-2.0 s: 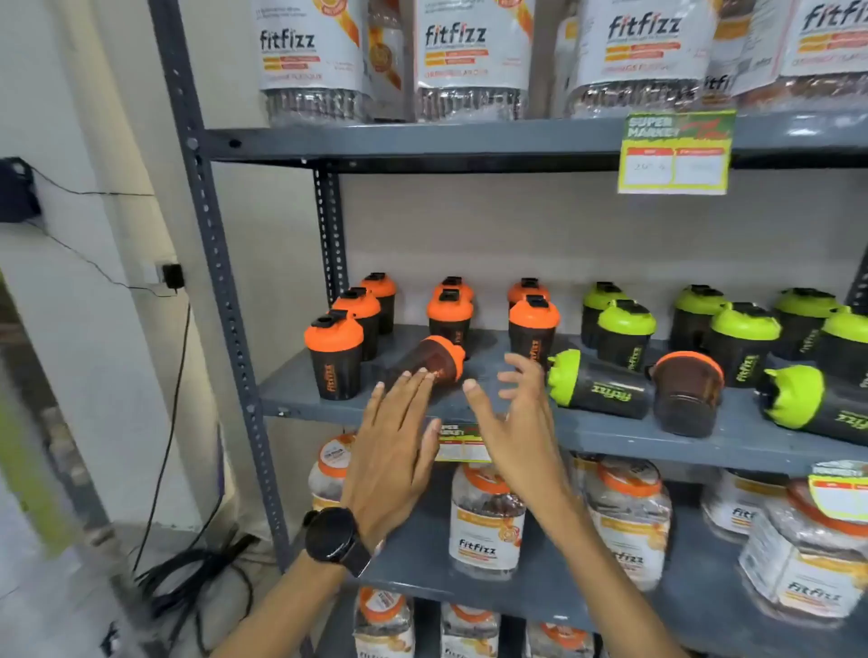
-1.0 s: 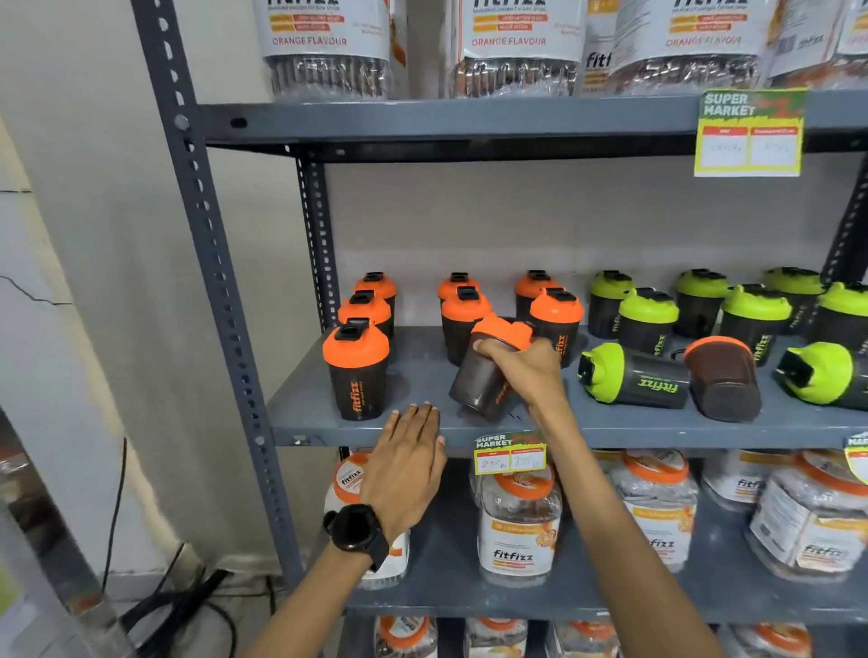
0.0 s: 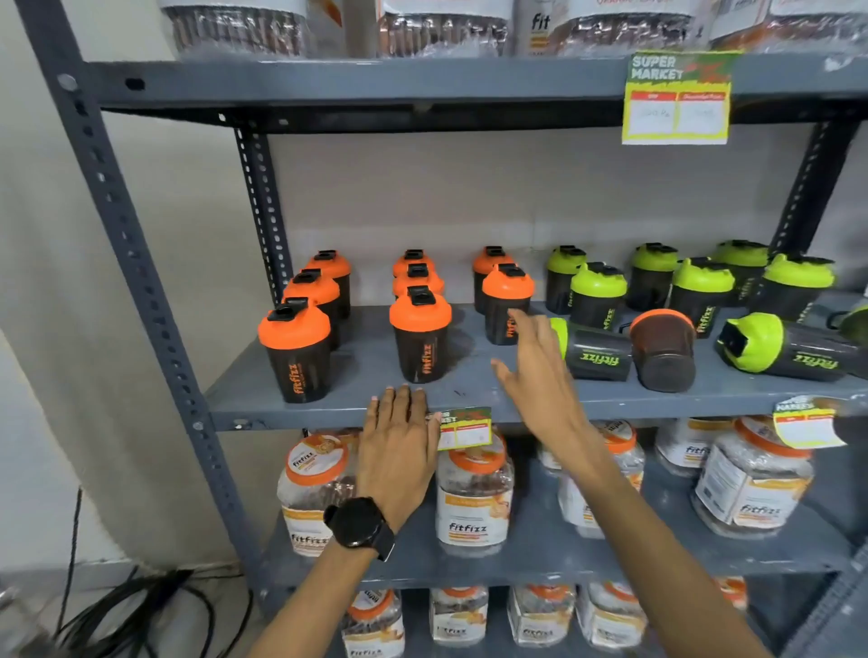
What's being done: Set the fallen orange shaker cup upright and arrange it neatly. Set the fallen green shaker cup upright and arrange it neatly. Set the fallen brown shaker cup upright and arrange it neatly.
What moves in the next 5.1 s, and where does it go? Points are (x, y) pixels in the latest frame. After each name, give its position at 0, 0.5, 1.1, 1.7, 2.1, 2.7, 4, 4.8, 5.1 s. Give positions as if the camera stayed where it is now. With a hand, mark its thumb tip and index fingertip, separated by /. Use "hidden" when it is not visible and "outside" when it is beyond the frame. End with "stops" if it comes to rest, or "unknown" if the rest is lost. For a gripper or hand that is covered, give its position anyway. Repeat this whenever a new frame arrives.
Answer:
green-lidded dark shaker cup: (590, 350) (569, 349) (587, 324) (597, 327) stops
orange-lidded brown shaker cup: (663, 350) (663, 350) (663, 350) (663, 350) (659, 351) (677, 363) (521, 332) stops
green-lidded dark shaker cup: (787, 349) (787, 349) (787, 349) (787, 349) (787, 349) (787, 349) (787, 349) (743, 349) (729, 351)
left hand: (428, 418)/(414, 400) (539, 389)/(519, 378) (536, 385)/(514, 366) (539, 386)/(517, 365) (542, 387)/(517, 364) (542, 386)/(518, 367) (527, 407)/(504, 385) (742, 370)/(693, 362) (713, 373)/(677, 353)
right hand: (493, 361)/(514, 309) (562, 383)/(560, 314) (582, 330)/(607, 271) (591, 325)/(620, 287) (687, 320)/(704, 335) (684, 346)/(728, 337) (592, 393)/(609, 364) (772, 373)/(755, 305) (763, 372)/(747, 313)

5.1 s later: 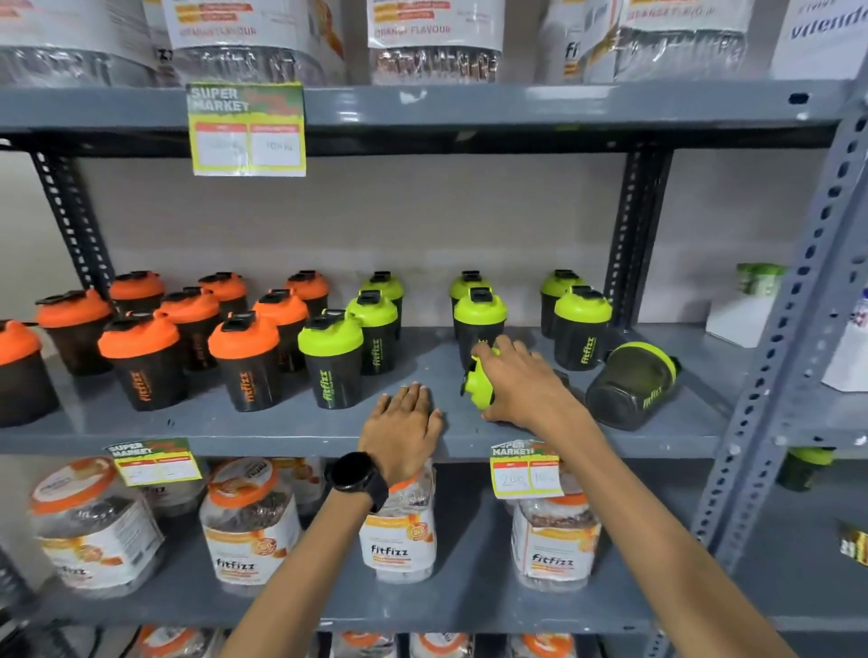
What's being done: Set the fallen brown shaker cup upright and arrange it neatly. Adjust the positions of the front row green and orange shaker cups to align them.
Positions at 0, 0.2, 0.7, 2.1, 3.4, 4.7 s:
green-lidded dark shaker cup: (505, 387) (496, 369) (491, 360) stops
green-lidded dark shaker cup: (632, 384) (632, 384) (632, 384) (608, 353) (591, 354) (609, 358)
left hand: (436, 411)/(426, 387) (435, 408)/(425, 384) (433, 411)/(423, 386) (442, 402)/(434, 379) (541, 379)/(464, 364) (524, 383)/(465, 364)
right hand: (486, 412)/(481, 349) (464, 380)/(490, 319) (465, 356)/(505, 319) (576, 359)/(646, 324) (565, 388)/(615, 365) (579, 390)/(635, 368)

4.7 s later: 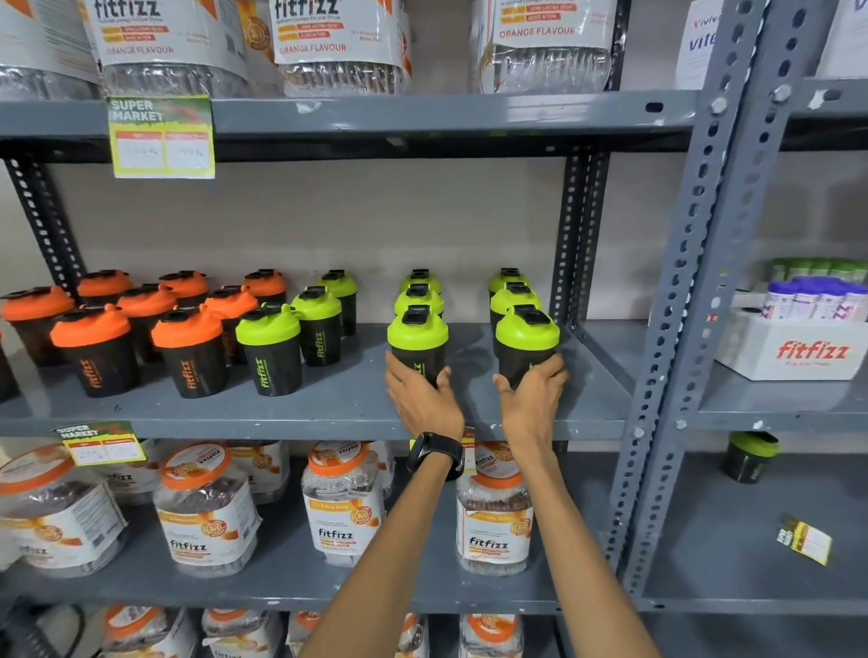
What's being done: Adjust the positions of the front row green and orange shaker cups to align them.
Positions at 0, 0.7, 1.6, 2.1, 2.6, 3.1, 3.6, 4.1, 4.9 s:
green-lidded dark shaker cup: (270, 349) (270, 349) (267, 345) (275, 345) (282, 350) (286, 351) (286, 359) stops
green-lidded dark shaker cup: (526, 347) (526, 349) (490, 356) (490, 356) (490, 356) (490, 356) (490, 356) hidden hidden
orange-lidded dark shaker cup: (5, 372) (5, 372) (5, 372) (5, 372) (5, 372) (5, 372) (5, 372) (5, 372) (19, 353)
left hand: (445, 370)/(390, 353) (455, 369)/(381, 356) (216, 373)/(145, 358) (213, 376)/(178, 360) (212, 380)/(181, 364) (211, 383)/(178, 365) (85, 397)/(59, 383) outside outside
right hand: (497, 377)/(549, 356) (488, 379)/(564, 355) (232, 380)/(300, 357) (247, 382)/(294, 362) (254, 386)/(299, 367) (253, 389)/(301, 367) (222, 414)/(245, 381) (49, 394)/(116, 361) (48, 387)/(97, 366)

